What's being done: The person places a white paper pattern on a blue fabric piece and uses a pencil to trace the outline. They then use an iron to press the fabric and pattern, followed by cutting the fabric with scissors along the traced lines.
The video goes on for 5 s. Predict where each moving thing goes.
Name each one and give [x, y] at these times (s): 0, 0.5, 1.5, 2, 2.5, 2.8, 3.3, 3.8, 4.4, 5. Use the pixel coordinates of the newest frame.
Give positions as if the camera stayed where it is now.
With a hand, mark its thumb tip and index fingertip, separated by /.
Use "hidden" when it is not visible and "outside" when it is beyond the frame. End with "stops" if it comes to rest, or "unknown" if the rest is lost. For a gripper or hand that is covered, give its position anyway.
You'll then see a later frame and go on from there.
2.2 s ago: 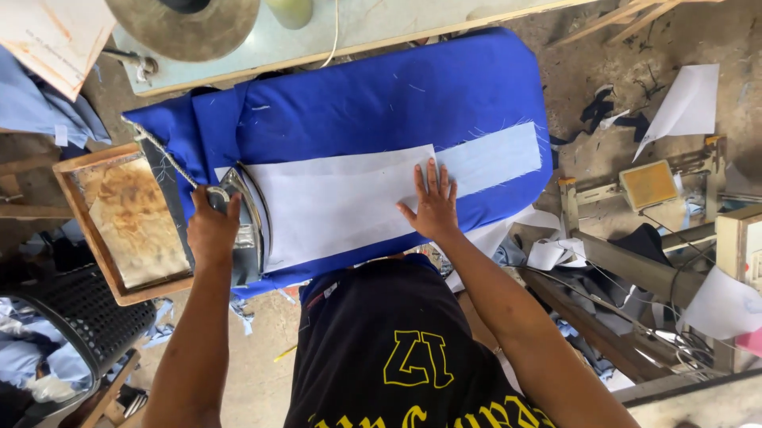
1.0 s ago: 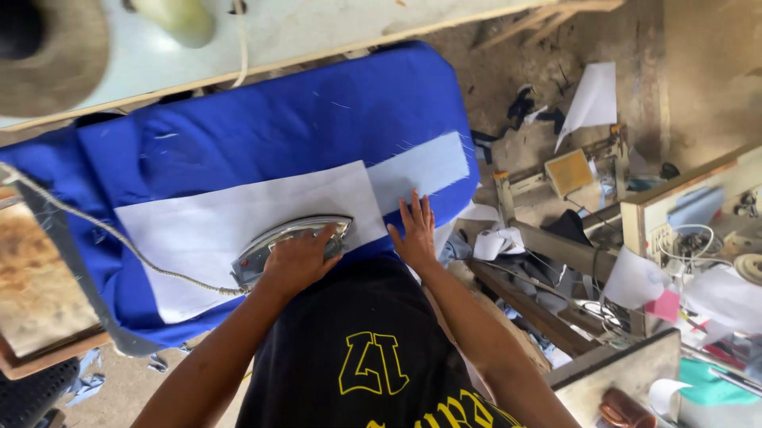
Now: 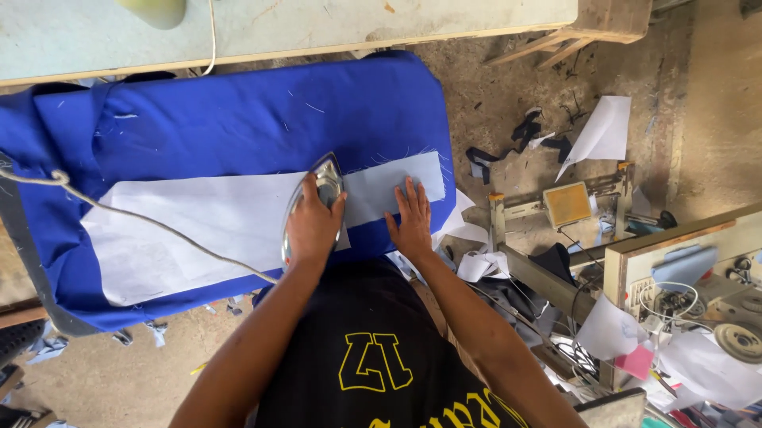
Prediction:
metal clothes iron: [313, 214] [322, 202] [324, 203] [316, 244] [250, 255] [243, 221] [297, 221] [310, 226] [249, 236] [302, 221]
left hand: [344, 193]/[314, 176] [347, 175]/[315, 159] [350, 176]/[319, 160] [366, 245]/[354, 213] [289, 253]/[275, 224] [283, 217]/[266, 185] [343, 231]/[340, 197] [354, 238]/[354, 207] [286, 248]/[284, 213] [340, 227]/[336, 194]
right hand: [387, 212]/[396, 186] [387, 212]/[396, 186] [388, 211]/[397, 186] [388, 212]/[397, 186] [388, 210]/[397, 184] [382, 206]/[391, 180] [375, 174]/[375, 153] [371, 220]/[368, 212] [420, 184]/[438, 174] [416, 188]/[430, 172]

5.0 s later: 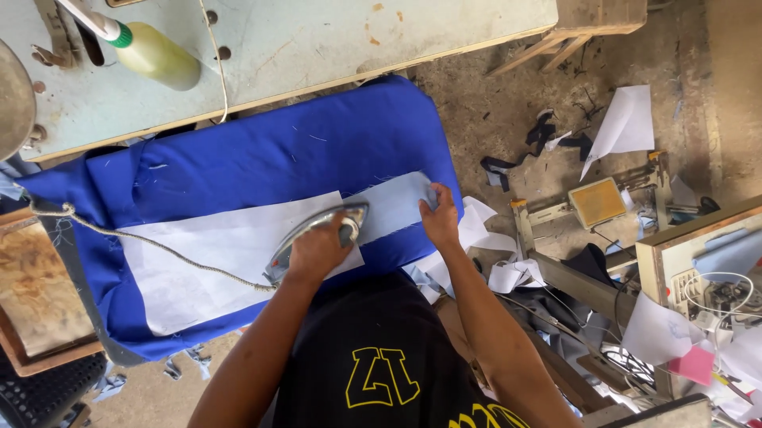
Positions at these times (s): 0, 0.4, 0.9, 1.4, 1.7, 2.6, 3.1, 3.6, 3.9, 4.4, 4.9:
metal clothes iron: [314, 244] [257, 247] [219, 267] [247, 254] [164, 277] [297, 252] [307, 265] [246, 263] [296, 246] [240, 256] [164, 281]
left hand: [350, 245]/[343, 215] [273, 231]/[251, 211] [237, 256]/[215, 237] [282, 251]/[269, 222] [178, 255]/[162, 235] [336, 264]/[336, 232] [339, 281]/[341, 248] [261, 260]/[241, 238] [330, 247]/[316, 220] [265, 246]/[248, 222] [174, 266]/[146, 250]
right hand: [421, 202]/[433, 185] [424, 205]/[450, 188] [396, 225]/[424, 215] [363, 244]/[381, 246] [352, 247]/[367, 247] [371, 255]/[376, 250] [395, 228]/[407, 229] [392, 224]/[392, 222] [370, 229]/[384, 229] [365, 241]/[374, 248] [356, 237]/[378, 242]

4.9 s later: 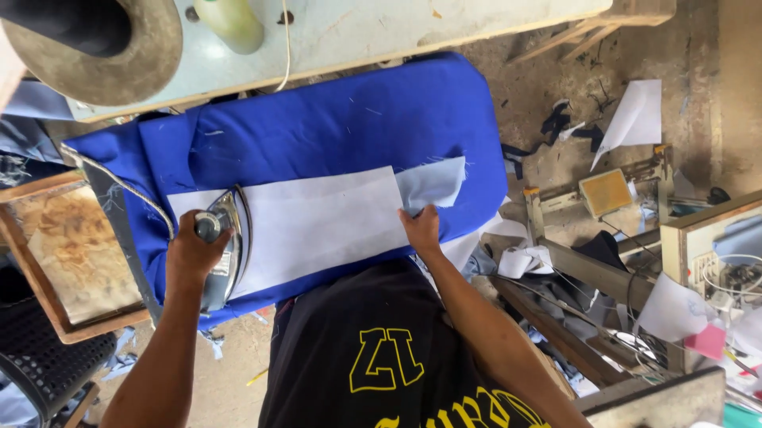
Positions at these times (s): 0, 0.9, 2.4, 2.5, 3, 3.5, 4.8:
metal clothes iron: [220, 247] [176, 297] [98, 327] [125, 309] [226, 256] [278, 211] [318, 230]
white paper pattern sheet: [292, 232] [407, 201] [387, 204] [387, 204] [333, 215] [337, 213] [340, 215]
light blue fabric strip: [430, 184] [519, 176] [481, 178] [481, 178] [461, 183] [468, 180] [477, 183]
left hand: [231, 232]/[201, 216] [183, 276]/[145, 259] [111, 325]/[76, 299] [137, 309]/[105, 277] [261, 253]/[244, 224] [292, 199]/[270, 181] [349, 228]/[333, 205]
right hand: [400, 211]/[420, 217] [505, 189]/[515, 191] [328, 227]/[329, 214] [356, 214]/[366, 190] [313, 232]/[316, 201] [360, 210]/[366, 178] [374, 207]/[377, 178]

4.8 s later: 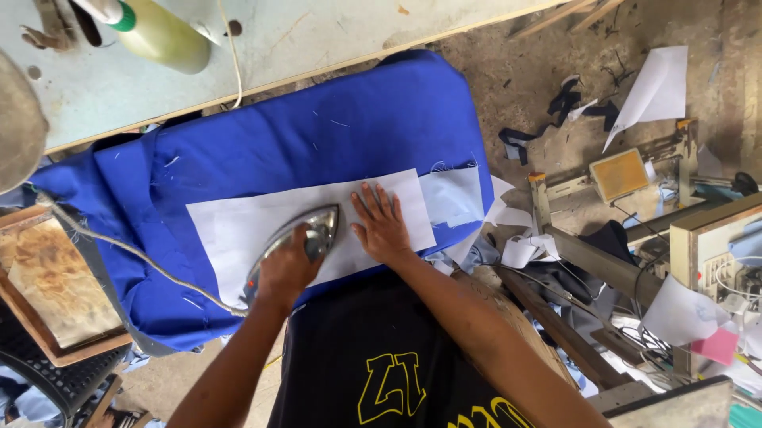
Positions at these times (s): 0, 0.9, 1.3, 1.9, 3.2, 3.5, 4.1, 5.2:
metal clothes iron: [290, 253] [315, 255] [322, 250] [323, 254] [313, 239] stops
left hand: [324, 250]/[306, 225] [359, 261]/[342, 228] [366, 244]/[347, 221] [361, 243]/[344, 219] [351, 221]/[334, 201] stops
right hand: [353, 223]/[354, 192] [393, 217]/[393, 185] [399, 214]/[400, 178] [393, 220]/[395, 186] stops

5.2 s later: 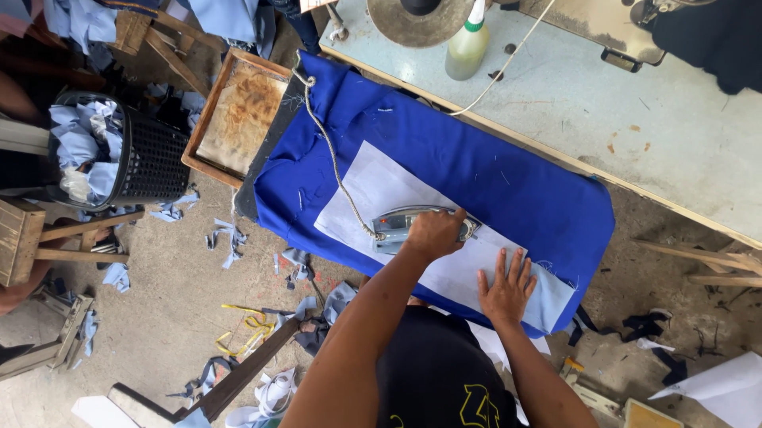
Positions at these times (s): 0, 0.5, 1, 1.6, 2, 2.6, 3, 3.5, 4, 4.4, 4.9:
metal clothes iron: [423, 229] [421, 233] [438, 227] [466, 253] [473, 256] [500, 276] [494, 281] [488, 284] [483, 285] [485, 288] [474, 292]
light blue fabric strip: [547, 297] [547, 297] [547, 297] [558, 294] [576, 300] [599, 307] [599, 307] [560, 296] [549, 294] stops
left hand: [459, 244]/[459, 222] [457, 251]/[462, 226] [465, 248]/[467, 226] [488, 280]/[493, 257] [500, 282]/[500, 256] [520, 279]/[515, 252] [516, 283]/[508, 255] [522, 301]/[516, 266] [525, 300]/[515, 266] [525, 300]/[518, 267] [511, 310]/[516, 279]
right hand: [479, 273]/[503, 250] [481, 273]/[505, 251] [530, 299]/[558, 290] [542, 303]/[560, 297] [564, 312]/[593, 305] [536, 308]/[559, 299] [543, 280]/[550, 265] [558, 287]/[565, 273] [540, 287]/[550, 271] stops

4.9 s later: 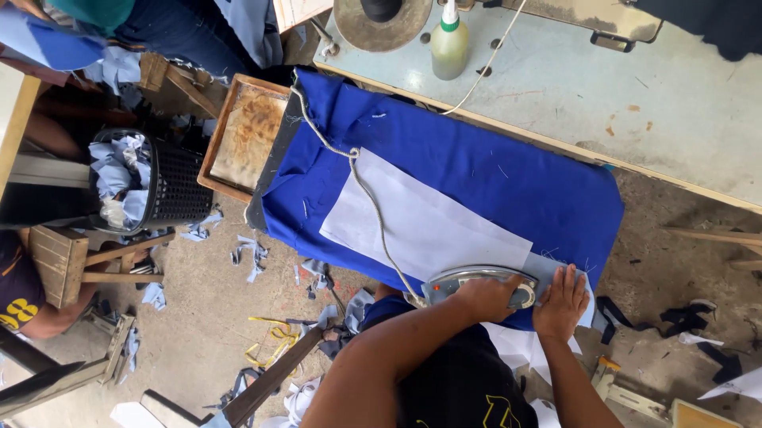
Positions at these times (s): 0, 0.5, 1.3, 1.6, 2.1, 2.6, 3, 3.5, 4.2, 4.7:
metal clothes iron: [479, 291] [458, 278] [384, 229] [360, 212] [334, 194] [357, 201] [364, 194] [402, 222] [498, 268] [466, 274]
left hand: [517, 307]/[520, 275] [487, 290]/[495, 263] [407, 228]/[399, 201] [381, 203]/[369, 179] [349, 177]/[331, 164] [372, 191]/[362, 171] [378, 184]/[368, 165] [422, 221]/[411, 195] [537, 286]/[526, 257] [500, 293]/[489, 261]
right hand: [548, 285]/[559, 264] [549, 286]/[560, 267] [481, 260]/[506, 236] [481, 260]/[507, 236] [481, 260]/[506, 236] [486, 264]/[513, 242] [489, 267]/[518, 248] [505, 280]/[530, 259] [545, 318]/[578, 307] [554, 315]/[589, 308]

